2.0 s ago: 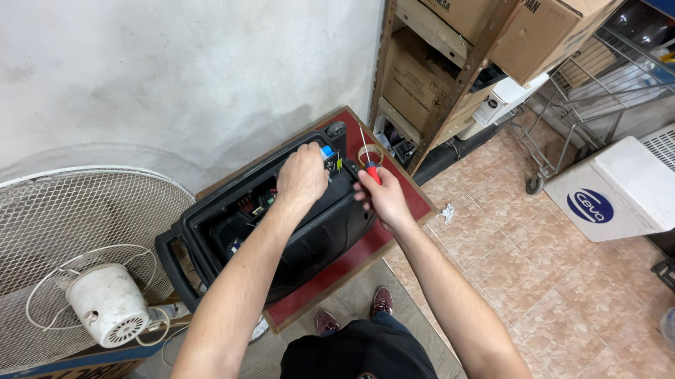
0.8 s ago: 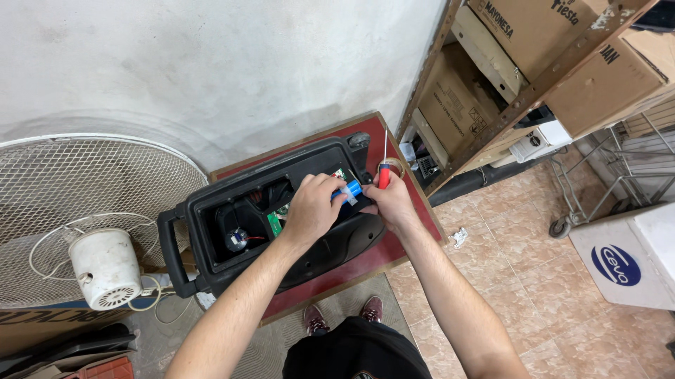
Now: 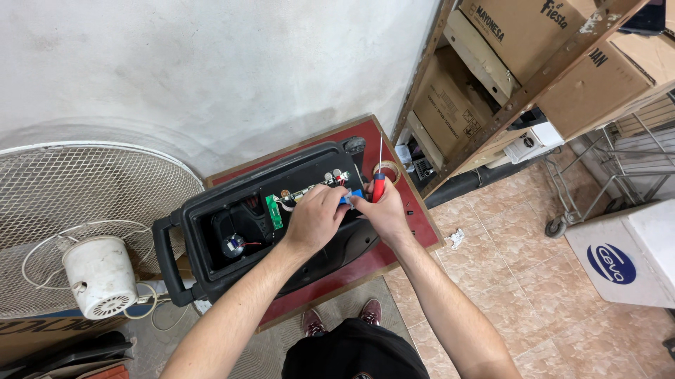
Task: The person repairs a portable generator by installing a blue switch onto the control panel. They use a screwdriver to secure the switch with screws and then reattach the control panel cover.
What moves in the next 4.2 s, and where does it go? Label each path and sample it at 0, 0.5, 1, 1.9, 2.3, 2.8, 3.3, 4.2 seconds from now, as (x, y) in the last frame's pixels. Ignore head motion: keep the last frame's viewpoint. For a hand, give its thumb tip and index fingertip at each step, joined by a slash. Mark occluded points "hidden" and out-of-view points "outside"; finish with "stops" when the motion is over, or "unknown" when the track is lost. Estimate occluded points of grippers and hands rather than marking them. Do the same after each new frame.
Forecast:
red-handled screwdriver: (379, 178) (383, 184) (388, 184) (382, 175) (370, 174) (363, 169) (369, 221) (358, 232)
left hand: (346, 207)/(345, 193) (344, 220)/(330, 163) (350, 210)/(339, 159) (336, 209)/(342, 190) (325, 202)/(328, 177) (326, 192)/(326, 167) stops
right hand: (354, 196)/(372, 192) (357, 208)/(371, 198) (361, 209)/(377, 199) (361, 180)/(369, 191) (356, 177)/(353, 181) (358, 177)/(362, 167) (368, 233)/(371, 215) (359, 245)/(361, 225)

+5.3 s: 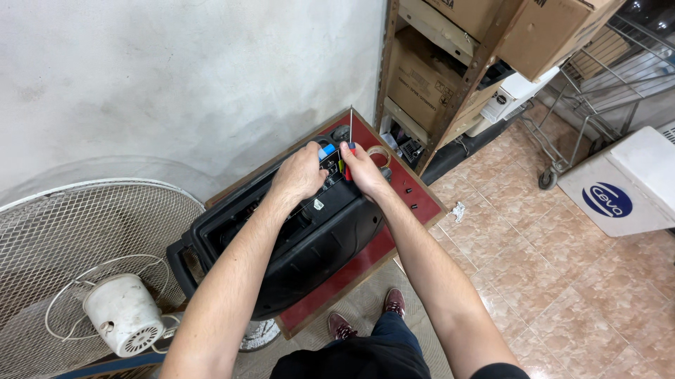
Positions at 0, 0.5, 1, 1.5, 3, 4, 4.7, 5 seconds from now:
red-handled screwdriver: (350, 146) (351, 148) (354, 150) (384, 157) (351, 161) (351, 163) (371, 190) (369, 190)
right hand: (339, 136)/(338, 154) (341, 147)/(340, 159) (341, 150)/(344, 158) (369, 159)/(380, 160) (337, 172)/(341, 172) (339, 171)/(342, 173) (373, 201)/(373, 184) (370, 199)/(369, 186)

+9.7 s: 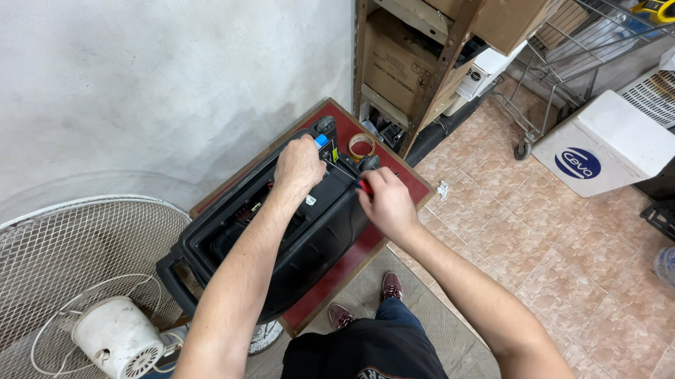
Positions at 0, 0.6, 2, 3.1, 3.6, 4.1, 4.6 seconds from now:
right hand: (358, 193)/(361, 178) (356, 188)/(362, 180) (355, 191)/(357, 192) (356, 185)/(366, 181) (354, 198)/(367, 180) (358, 193)/(366, 177) (364, 187)/(368, 170)

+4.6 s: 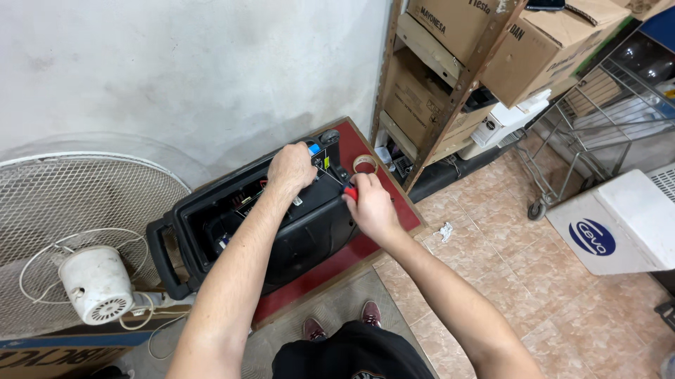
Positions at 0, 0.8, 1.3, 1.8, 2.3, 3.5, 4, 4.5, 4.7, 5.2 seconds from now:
right hand: (346, 198)/(354, 183) (342, 188)/(346, 179) (341, 191)/(346, 180) (344, 180)/(341, 193) (349, 189)/(351, 177) (350, 180)/(347, 185) (341, 192)/(356, 181) (347, 195)/(358, 183) (347, 189)/(355, 183) (344, 190)/(346, 183)

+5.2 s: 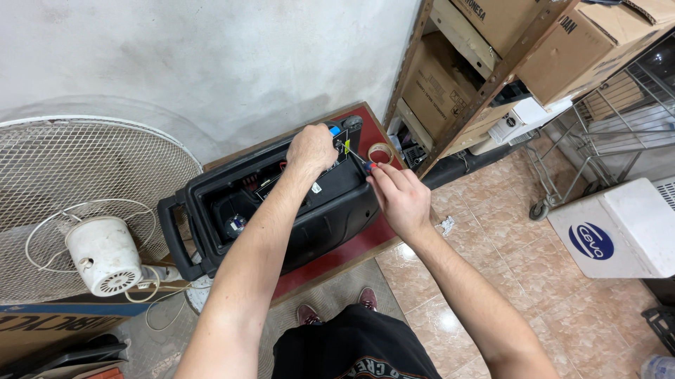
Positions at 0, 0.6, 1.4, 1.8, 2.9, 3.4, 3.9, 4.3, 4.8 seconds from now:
right hand: (371, 177)/(373, 170) (388, 156)/(380, 164) (376, 176)/(367, 166) (379, 175)/(373, 164) (383, 179)/(374, 175) (375, 170)/(365, 182) (387, 178)/(376, 168) (384, 174)/(379, 165) (382, 169)/(377, 168)

